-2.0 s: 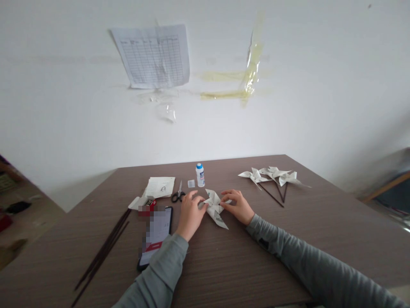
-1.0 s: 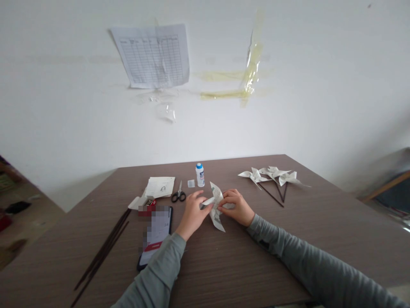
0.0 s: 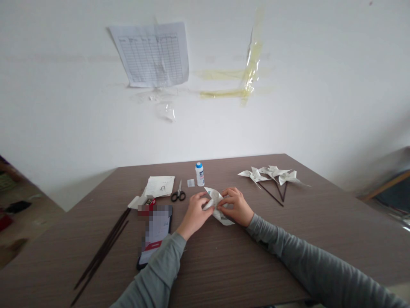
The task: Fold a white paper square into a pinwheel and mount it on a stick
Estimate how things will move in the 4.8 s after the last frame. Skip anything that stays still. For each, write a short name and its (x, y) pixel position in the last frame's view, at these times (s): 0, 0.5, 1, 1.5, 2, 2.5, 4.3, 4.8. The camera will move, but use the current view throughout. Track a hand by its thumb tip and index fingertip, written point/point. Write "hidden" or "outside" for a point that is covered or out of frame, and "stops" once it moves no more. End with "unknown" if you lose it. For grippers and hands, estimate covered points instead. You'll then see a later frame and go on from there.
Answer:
right hand: (216, 208)/(216, 208) (216, 208)/(216, 208) (216, 207)/(219, 205) (216, 210)/(212, 195) stops

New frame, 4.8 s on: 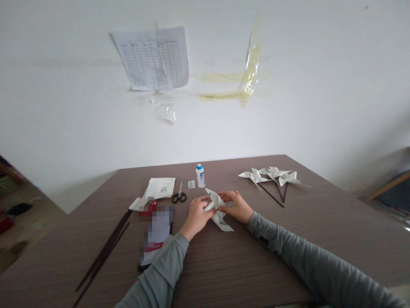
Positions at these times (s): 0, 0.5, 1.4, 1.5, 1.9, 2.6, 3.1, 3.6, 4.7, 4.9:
thin dark brown stick: (104, 259) (104, 259) (104, 259) (104, 259) (104, 259) (123, 232) (127, 231) (128, 230) (205, 210) (205, 210)
right hand: (218, 211)/(214, 198) (219, 210)/(214, 196) (220, 211)/(216, 198) (221, 211)/(217, 198) (219, 212)/(217, 200) (220, 213)/(219, 201) (220, 213)/(219, 203) stops

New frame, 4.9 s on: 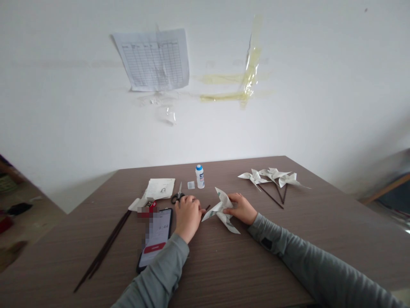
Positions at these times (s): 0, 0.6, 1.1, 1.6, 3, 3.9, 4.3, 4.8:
white paper pinwheel: (221, 209) (221, 209) (224, 209) (223, 209) (228, 202) (229, 200) stops
thin dark brown stick: (202, 212) (196, 217) (195, 216) (206, 204) (213, 202) (213, 203) (210, 208) (211, 212)
left hand: (200, 210)/(201, 212) (189, 219)/(194, 220) (188, 217)/(194, 220) (193, 206)/(201, 206) (202, 207)/(205, 208) (204, 209)/(207, 209) (202, 212)/(207, 206) (204, 215)/(206, 217)
right hand: (222, 213)/(221, 204) (219, 213)/(224, 209) (221, 211)/(224, 208) (226, 203)/(221, 205) (228, 198)/(228, 199) (226, 196)/(225, 196) (222, 201)/(224, 197) (224, 201)/(226, 199)

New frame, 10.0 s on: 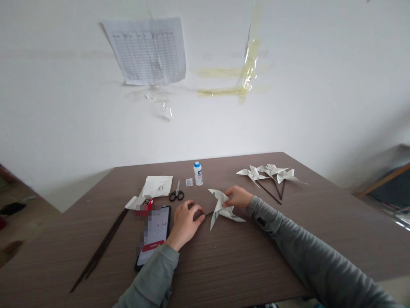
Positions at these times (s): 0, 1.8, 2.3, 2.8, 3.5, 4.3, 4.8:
white paper pinwheel: (222, 207) (214, 179) (216, 176) (219, 173) (217, 170) (220, 171) (223, 179)
thin dark brown stick: (209, 214) (223, 190) (221, 195) (219, 201) (220, 198) (230, 195) (233, 193)
left hand: (199, 216)/(202, 214) (198, 205)/(200, 208) (209, 199)/(211, 201) (216, 205)/(219, 205) (219, 207)/(219, 207) (216, 214)/(217, 210) (217, 219)/(217, 211)
right hand: (223, 207)/(222, 204) (224, 193)/(220, 192) unknown

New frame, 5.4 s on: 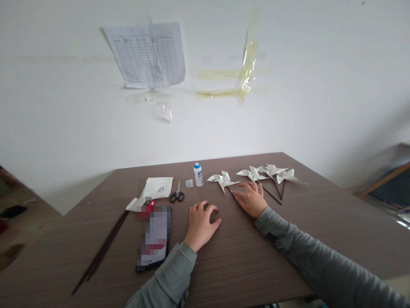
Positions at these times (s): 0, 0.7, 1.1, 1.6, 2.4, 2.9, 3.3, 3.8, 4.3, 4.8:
white paper pinwheel: (223, 181) (239, 176) (244, 175) stops
thin dark brown stick: (234, 196) (247, 190) (252, 189) (254, 190) stops
white paper pinwheel on a stick: (252, 174) (257, 173) (262, 173) stops
left hand: (217, 220)/(217, 213) (215, 221)/(216, 213) (215, 221)/(215, 213) (214, 221)/(216, 212) (201, 219)/(206, 206) (153, 231)/(156, 222) (151, 238)/(156, 224) stops
right hand: (236, 198)/(229, 194) (252, 195)/(245, 192) (257, 192)/(250, 190) (245, 191)/(238, 187) (222, 212)/(213, 203) stops

